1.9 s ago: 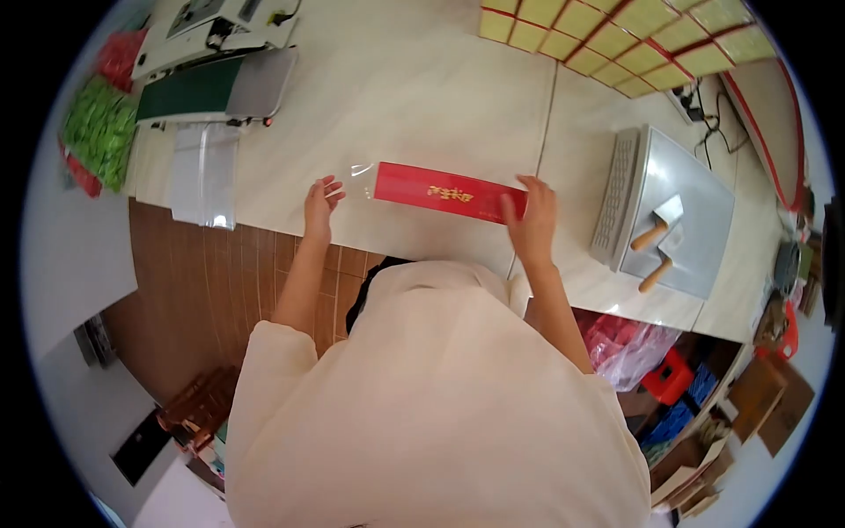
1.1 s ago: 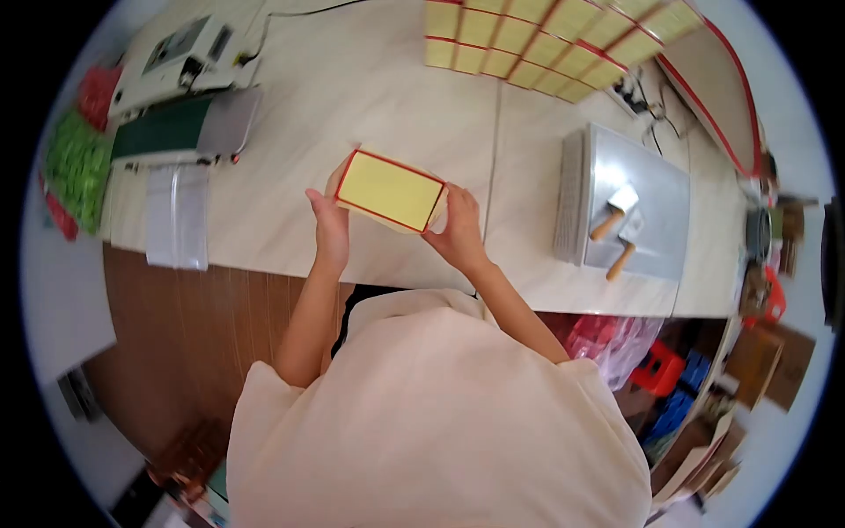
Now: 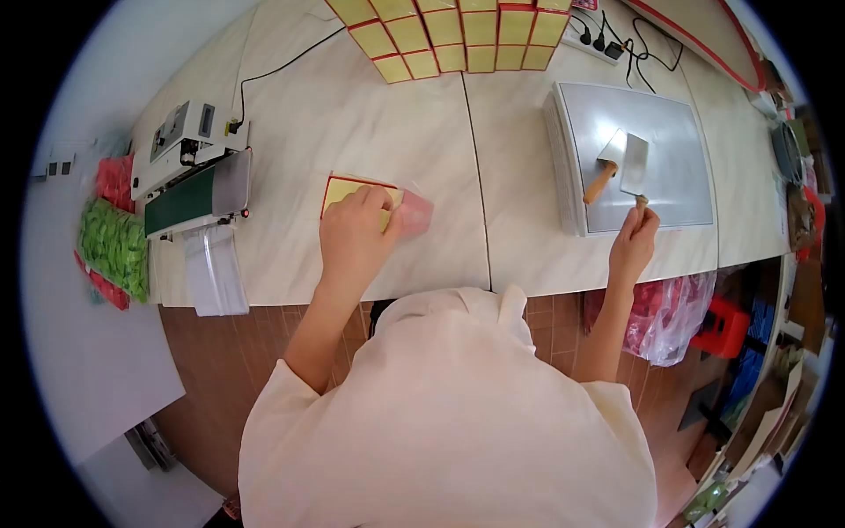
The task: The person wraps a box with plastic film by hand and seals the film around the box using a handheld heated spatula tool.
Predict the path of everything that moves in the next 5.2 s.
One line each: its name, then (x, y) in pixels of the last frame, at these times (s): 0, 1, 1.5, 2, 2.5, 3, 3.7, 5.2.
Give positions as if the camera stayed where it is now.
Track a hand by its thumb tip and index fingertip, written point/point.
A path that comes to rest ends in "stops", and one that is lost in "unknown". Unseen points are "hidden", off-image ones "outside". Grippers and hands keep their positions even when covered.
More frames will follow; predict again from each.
red and yellow box in clear film: (376, 207) (333, 207) (325, 207) (346, 209) (340, 200) (327, 197) (344, 200) (380, 217)
wooden-handled metal spatula: (638, 185) (444, 228) (423, 226) (452, 240) (428, 245) (415, 215) (409, 210) (637, 195)
left hand: (398, 208)/(382, 210) (363, 216)/(356, 208) (354, 221)/(347, 217) (355, 216)/(353, 212) (358, 203)/(356, 199) (358, 192)/(352, 179) (364, 202)/(364, 199) (420, 270)/(410, 247)
right hand: (631, 208)/(639, 210) (458, 239)/(462, 230) (441, 239)/(441, 226) (471, 262)/(472, 244) (450, 261)/(452, 246) (444, 229)/(445, 215) (435, 223)/(445, 218) (436, 182)/(412, 187)

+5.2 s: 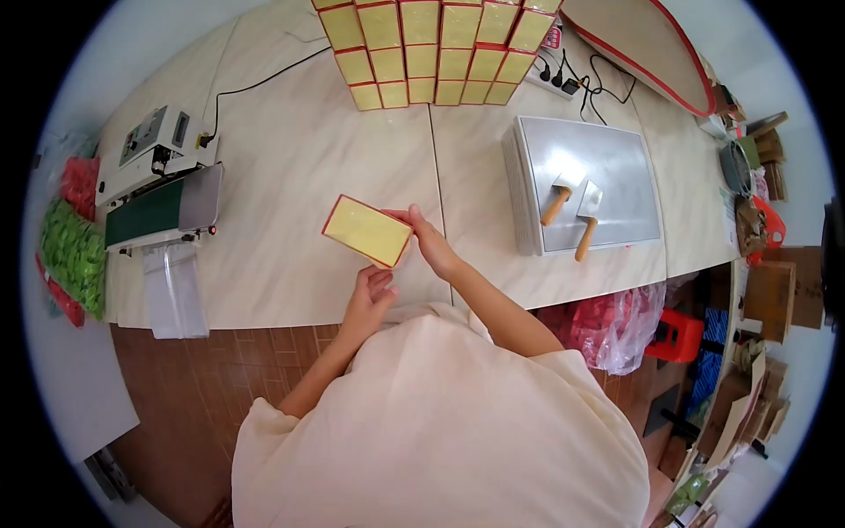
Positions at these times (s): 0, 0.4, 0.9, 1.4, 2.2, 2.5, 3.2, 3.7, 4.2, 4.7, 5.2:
wooden-handled metal spatula: (564, 191) (567, 187) (530, 185) (445, 268) (423, 244) (450, 257) (395, 241) (396, 250) (426, 258) (389, 279) (382, 249)
left hand: (394, 288)/(383, 267) (353, 259)/(355, 261) (397, 248)/(386, 243) (370, 236)/(366, 231) (360, 236)/(364, 228) (355, 238)/(359, 230) (326, 249)/(329, 216) (367, 253)/(367, 246) (370, 236)/(360, 234) (370, 231)/(362, 224) (313, 197)/(341, 198)
right hand: (414, 204)/(387, 209) (547, 195)/(559, 192) (540, 213)/(545, 215) (472, 288)/(481, 279) (451, 263)/(454, 252) (476, 273)/(478, 256) (423, 262)/(421, 246) (415, 266)/(414, 252) (449, 274)/(448, 261) (416, 288)/(416, 277) (408, 261)/(410, 248)

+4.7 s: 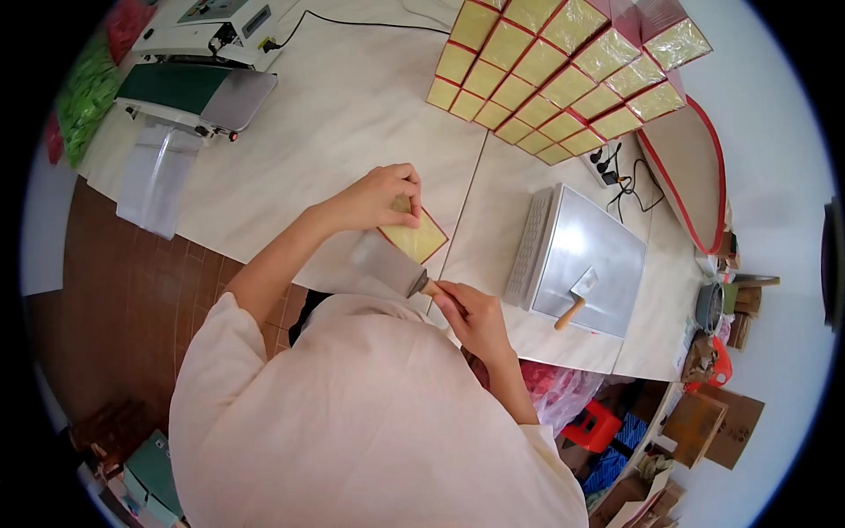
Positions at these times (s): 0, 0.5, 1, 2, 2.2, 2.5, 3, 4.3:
wooden-handled metal spatula: (409, 277) (415, 245) (422, 235) (447, 269) (458, 281) (429, 250) (422, 238) (561, 262)
left hand: (414, 224)/(409, 214) (375, 164)/(396, 178) (357, 168)/(403, 172) (355, 166)/(386, 173) (355, 164)/(389, 173) (347, 170)/(399, 178) (349, 169)/(397, 183) (349, 215)/(355, 209)
right hand: (438, 298)/(440, 287) (441, 270)/(447, 259) (441, 262)/(450, 251) (464, 300)/(476, 299) (473, 311)/(483, 307) (450, 285)/(457, 281) (438, 267)/(450, 270) (565, 273)/(556, 279)

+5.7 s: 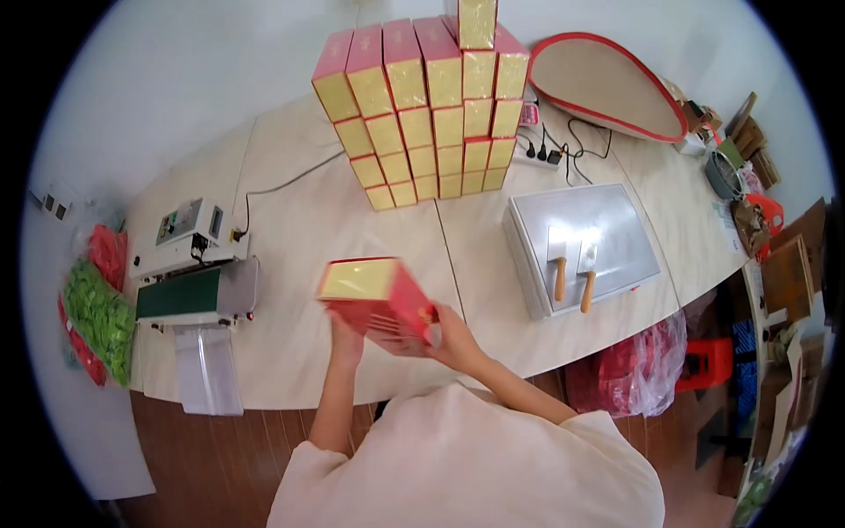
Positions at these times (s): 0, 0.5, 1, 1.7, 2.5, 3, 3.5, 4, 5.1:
red and yellow box in clear film: (378, 306) (405, 302) (402, 303) (415, 301) (433, 305) (433, 303) (431, 306) (416, 302) (410, 299)
wooden-handled metal spatula: (589, 272) (589, 272) (589, 272) (589, 272) (589, 268) (593, 266) (501, 301) (483, 312) (450, 315)
left hand: (322, 310)/(343, 280) (367, 292)/(371, 271) (380, 286)/(378, 259) (432, 320)/(434, 310) (433, 284)/(436, 279) (444, 283)/(426, 293) (420, 283)/(413, 287) (409, 284)/(407, 283) (409, 302)/(402, 299)
right hand: (422, 344)/(427, 299) (412, 319)/(431, 280) (408, 277)/(414, 269) (547, 296)/(544, 292) (588, 289)/(595, 289) (586, 283)/(594, 285) (527, 312)/(532, 303) (503, 322)/(510, 315) (466, 330)/(477, 326)

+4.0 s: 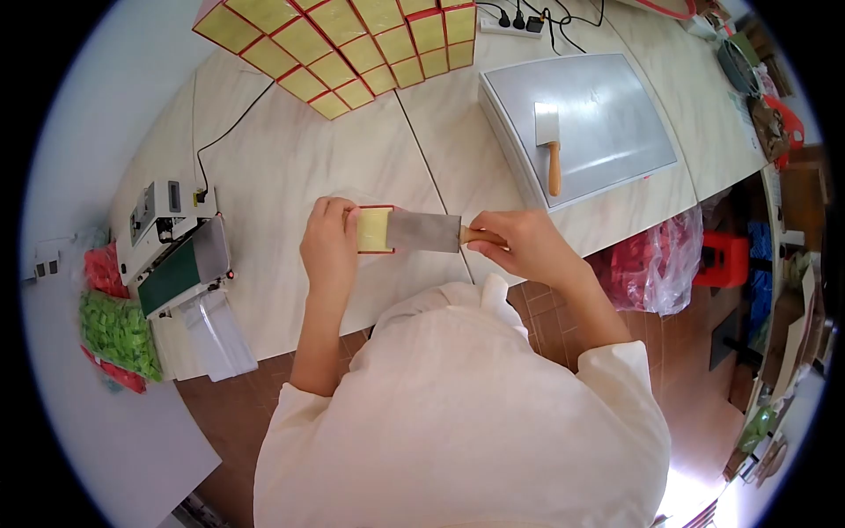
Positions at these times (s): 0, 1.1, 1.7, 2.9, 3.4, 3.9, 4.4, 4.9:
wooden-handled metal spatula: (446, 234) (404, 246) (442, 243) (397, 225) (402, 227) (465, 212) (595, 153) (587, 155)
left hand: (353, 212)/(351, 212) (356, 235)/(346, 234) (357, 230)/(350, 230) (355, 213)/(347, 194) (356, 218)/(353, 218) (316, 227)/(285, 190) (356, 256)/(327, 207) (384, 256)/(340, 249)
right hand: (474, 245)/(481, 235) (428, 261)/(440, 254) (473, 250)/(484, 244) (422, 230)/(444, 227) (423, 227)/(448, 222) (500, 197)/(506, 202) (596, 168)/(603, 169) (430, 240)/(432, 210)

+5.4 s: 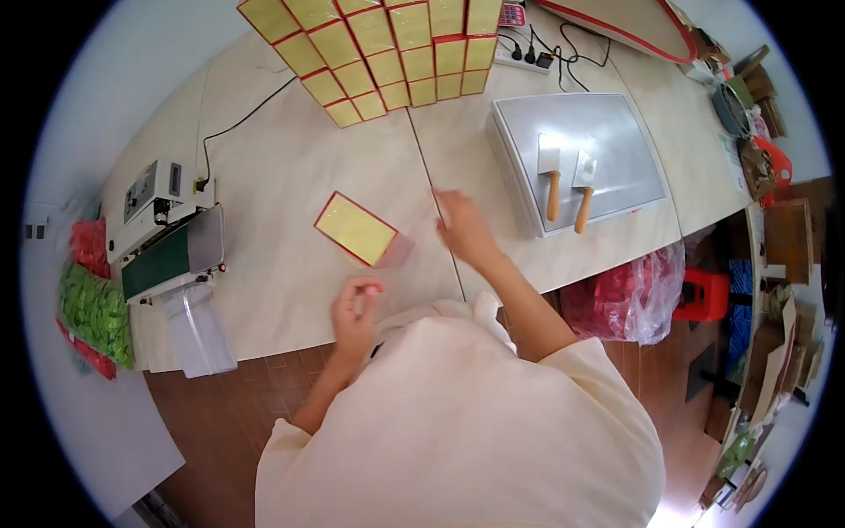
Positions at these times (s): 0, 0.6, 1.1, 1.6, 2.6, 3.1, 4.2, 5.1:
wooden-handled metal spatula: (551, 172) (539, 172) (431, 275) (405, 267) (426, 254) (407, 230) (376, 243) (385, 268)
left hand: (373, 288)/(376, 284) (378, 250)/(368, 253) (361, 241)/(354, 241) (347, 231)/(346, 225) (347, 230)/(345, 227) (323, 237)/(329, 227) (354, 231)/(350, 231) (360, 224)/(360, 220)
right hand: (442, 223)/(439, 192) (543, 193)/(551, 193) (461, 292)/(466, 276) (433, 291)/(435, 277) (452, 272)/(453, 254) (431, 254)/(432, 235) (389, 256)/(388, 241) (412, 278)/(413, 266)

